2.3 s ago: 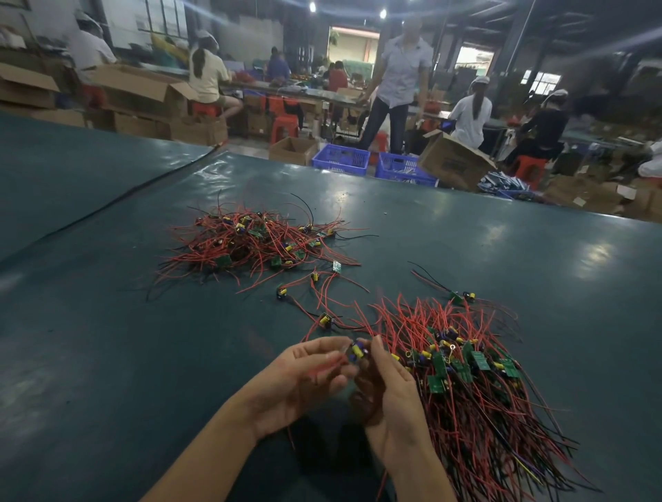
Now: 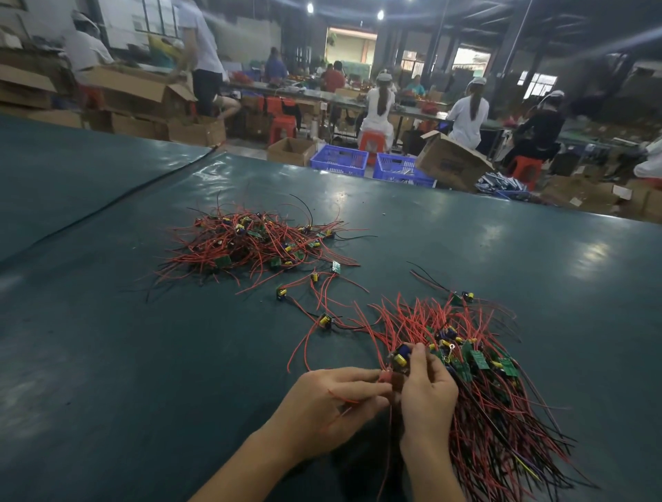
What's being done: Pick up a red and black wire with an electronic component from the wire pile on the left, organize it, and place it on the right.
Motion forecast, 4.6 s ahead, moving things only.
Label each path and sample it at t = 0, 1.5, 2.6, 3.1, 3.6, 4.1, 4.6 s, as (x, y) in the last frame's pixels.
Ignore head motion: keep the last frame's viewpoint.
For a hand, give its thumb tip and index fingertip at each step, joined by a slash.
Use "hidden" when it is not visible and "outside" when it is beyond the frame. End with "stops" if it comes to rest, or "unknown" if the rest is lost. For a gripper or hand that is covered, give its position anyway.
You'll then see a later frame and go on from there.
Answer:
red and black wire with circuit board: (325, 322) (318, 327) (363, 338) (353, 362) (349, 376) (351, 381) (352, 383)
left hand: (383, 395)/(396, 374) (310, 335)/(294, 366) (338, 355)/(350, 351) (353, 353)/(353, 368) (363, 366)/(359, 391) (364, 374)/(356, 399) (367, 375)/(355, 403)
right hand: (417, 343)/(397, 348) (346, 358)/(351, 342) (372, 343)/(352, 342) (359, 344)/(349, 350) (383, 340)/(373, 341) (401, 338)/(388, 342) (386, 340)/(379, 342)

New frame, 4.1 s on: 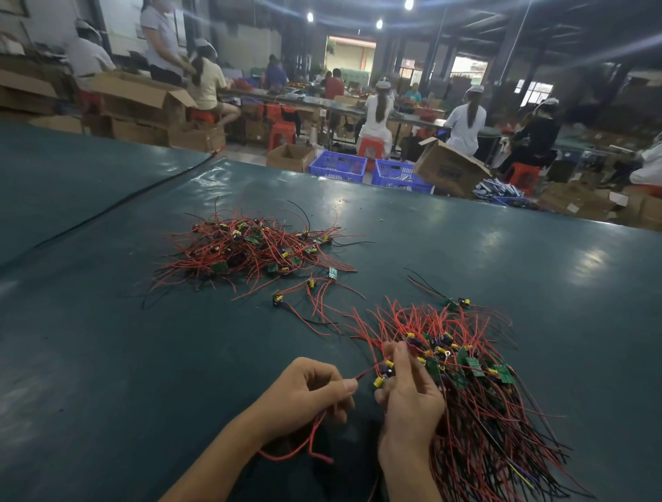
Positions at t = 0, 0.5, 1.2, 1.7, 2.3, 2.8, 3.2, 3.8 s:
red and black wire with circuit board: (346, 387) (347, 389) (314, 334) (341, 353) (349, 348) (354, 356) (359, 357) (419, 349)
left hand: (359, 380)/(350, 406) (362, 382)/(350, 409) (317, 330)/(326, 339) (352, 357)/(360, 356) (352, 355)/(360, 365) (363, 362)/(367, 361) (369, 362)/(370, 368) (355, 387)/(389, 354)
right hand: (397, 344)/(384, 348) (382, 346)/(374, 348) (332, 367)/(333, 356) (359, 347)/(348, 350) (426, 341)/(419, 338) (374, 340)/(363, 342) (444, 337)/(432, 341) (432, 340)/(423, 330)

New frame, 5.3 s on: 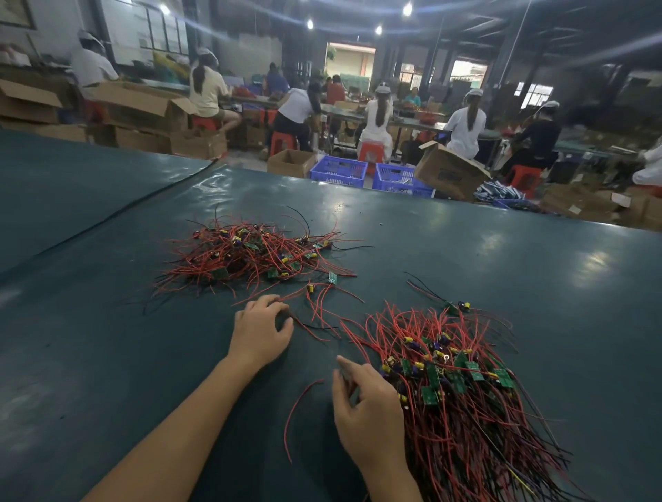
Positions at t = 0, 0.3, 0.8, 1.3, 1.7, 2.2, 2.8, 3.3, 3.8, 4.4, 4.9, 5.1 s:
red and black wire with circuit board: hidden (279, 338) (306, 342) (331, 363) (340, 360) (332, 368) (322, 363) (314, 357) (324, 367) (308, 342) (281, 336) (311, 364)
left hand: (290, 318)/(289, 311) (295, 333)/(286, 318) (299, 332)/(294, 313) (320, 355)/(325, 351) (347, 368)/(337, 368) (342, 358)/(336, 373) (340, 357)/(336, 385) (330, 351)/(331, 377) (343, 366)/(332, 394) (319, 337)/(332, 345) (288, 322)/(296, 340) (327, 346)/(323, 373)
right hand: (333, 371)/(334, 354) (334, 370)/(333, 356) (325, 367)/(319, 371) (339, 355)/(332, 357) (348, 355)/(342, 356) (344, 352)/(332, 363) (361, 349)/(345, 355) (377, 344)/(364, 356) (383, 348)/(370, 350) (409, 346)/(393, 345) (399, 345)/(374, 342) (338, 360)/(330, 361)

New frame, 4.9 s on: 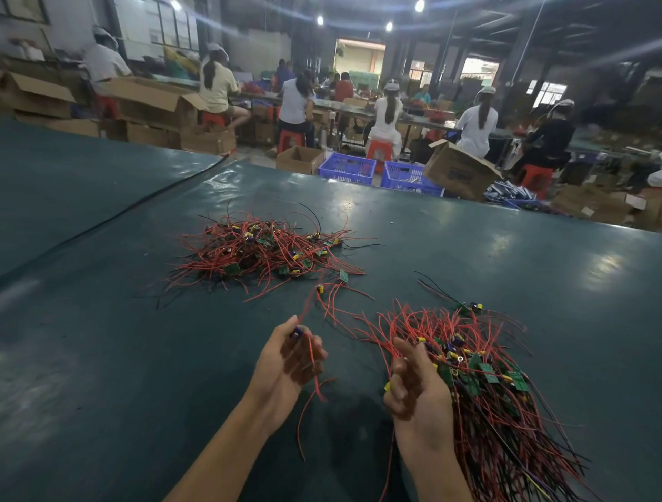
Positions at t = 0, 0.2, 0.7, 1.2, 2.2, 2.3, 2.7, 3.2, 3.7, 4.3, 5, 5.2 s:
red and black wire with circuit board: (297, 333) (327, 362) (347, 395) (358, 403) (350, 366) (353, 367) (370, 363) hidden hidden hidden hidden hidden
red and black wire with circuit board: (343, 276) (343, 276) (343, 276) (343, 276) (343, 276) (343, 276) (343, 276) (343, 276) (343, 276) (340, 298) (375, 370) (377, 362)
left hand: (303, 319)/(311, 337) (342, 345)/(338, 371) (368, 380)/(353, 418) (379, 373)/(369, 418) (356, 349)/(364, 384) (356, 350)/(367, 385) (347, 349)/(360, 340) (325, 313)/(323, 295) (339, 300)/(330, 294) (307, 285)/(299, 284) (325, 339)/(326, 334) (330, 339)/(319, 311)
right hand: (415, 345)/(388, 341) (352, 359)/(344, 360) (390, 348)/(377, 351) (400, 342)/(385, 354) (352, 368)/(356, 360) (357, 369)/(359, 365) (363, 366)/(370, 361) (347, 374)/(352, 351) (356, 366)/(361, 344) (356, 367)/(359, 346) (383, 351)/(389, 340) (390, 350)/(411, 350)

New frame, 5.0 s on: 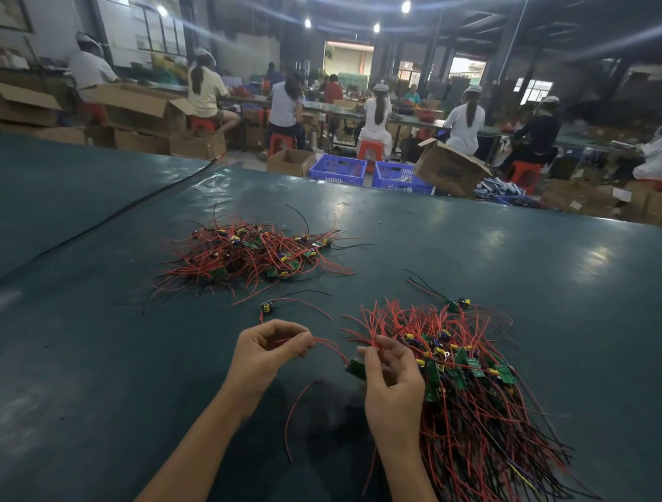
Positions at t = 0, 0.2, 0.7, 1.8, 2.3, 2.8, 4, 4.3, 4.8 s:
red and black wire with circuit board: (357, 368) (360, 360) (349, 364) (339, 369) (337, 380) (311, 335) (342, 356) (337, 345) (337, 340)
left hand: (309, 340)/(310, 334) (314, 339)/(304, 312) (353, 364)/(355, 382) (349, 371)/(341, 392) (352, 386)/(333, 403) (326, 337)/(330, 342) (345, 347)/(351, 351) (338, 346)/(340, 355) (337, 343)/(343, 338)
right hand: (369, 350)/(375, 338) (376, 348)/(396, 348) (360, 350)/(357, 341) (346, 352)/(335, 368) (405, 341)/(387, 343) (327, 359)/(322, 354) (365, 347)/(351, 357) (417, 344)/(405, 338) (348, 349)/(338, 349)

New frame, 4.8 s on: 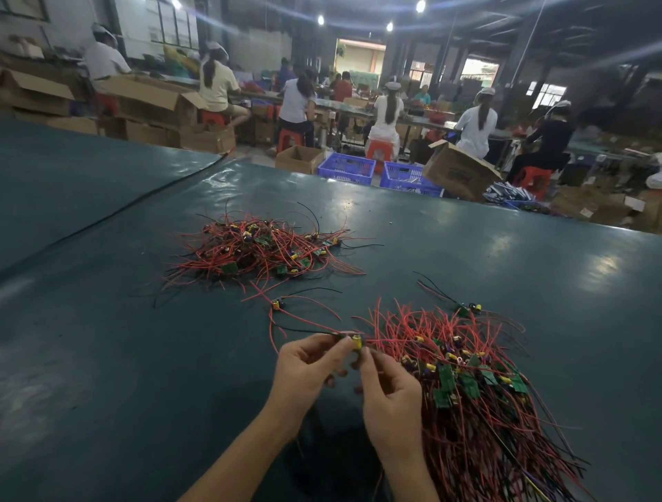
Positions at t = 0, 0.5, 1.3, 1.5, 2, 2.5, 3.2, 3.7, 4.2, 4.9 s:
red and black wire with circuit board: (355, 342) (385, 354) (395, 369) hidden hidden hidden hidden hidden hidden hidden
red and black wire with circuit board: (276, 305) (276, 305) (281, 311) (312, 329) (362, 365) (350, 367) (324, 335) (355, 384) (365, 400) (355, 396)
left hand: (352, 345)/(357, 339) (366, 363)/(373, 346) (277, 333)/(281, 329) (293, 327)/(296, 320) (340, 341)/(346, 329) (356, 346)/(365, 366) (326, 327)/(331, 339) (370, 372)/(361, 386) (372, 393)/(364, 403) (365, 390)/(357, 399)
right hand: (362, 350)/(352, 351) (394, 347)/(377, 345) (386, 370)/(403, 352) (369, 367)/(373, 353) (354, 370)/(349, 361) (348, 373)/(347, 351) (349, 380)/(338, 354) (360, 359)/(349, 370) (398, 347)/(389, 351) (374, 351)/(364, 361)

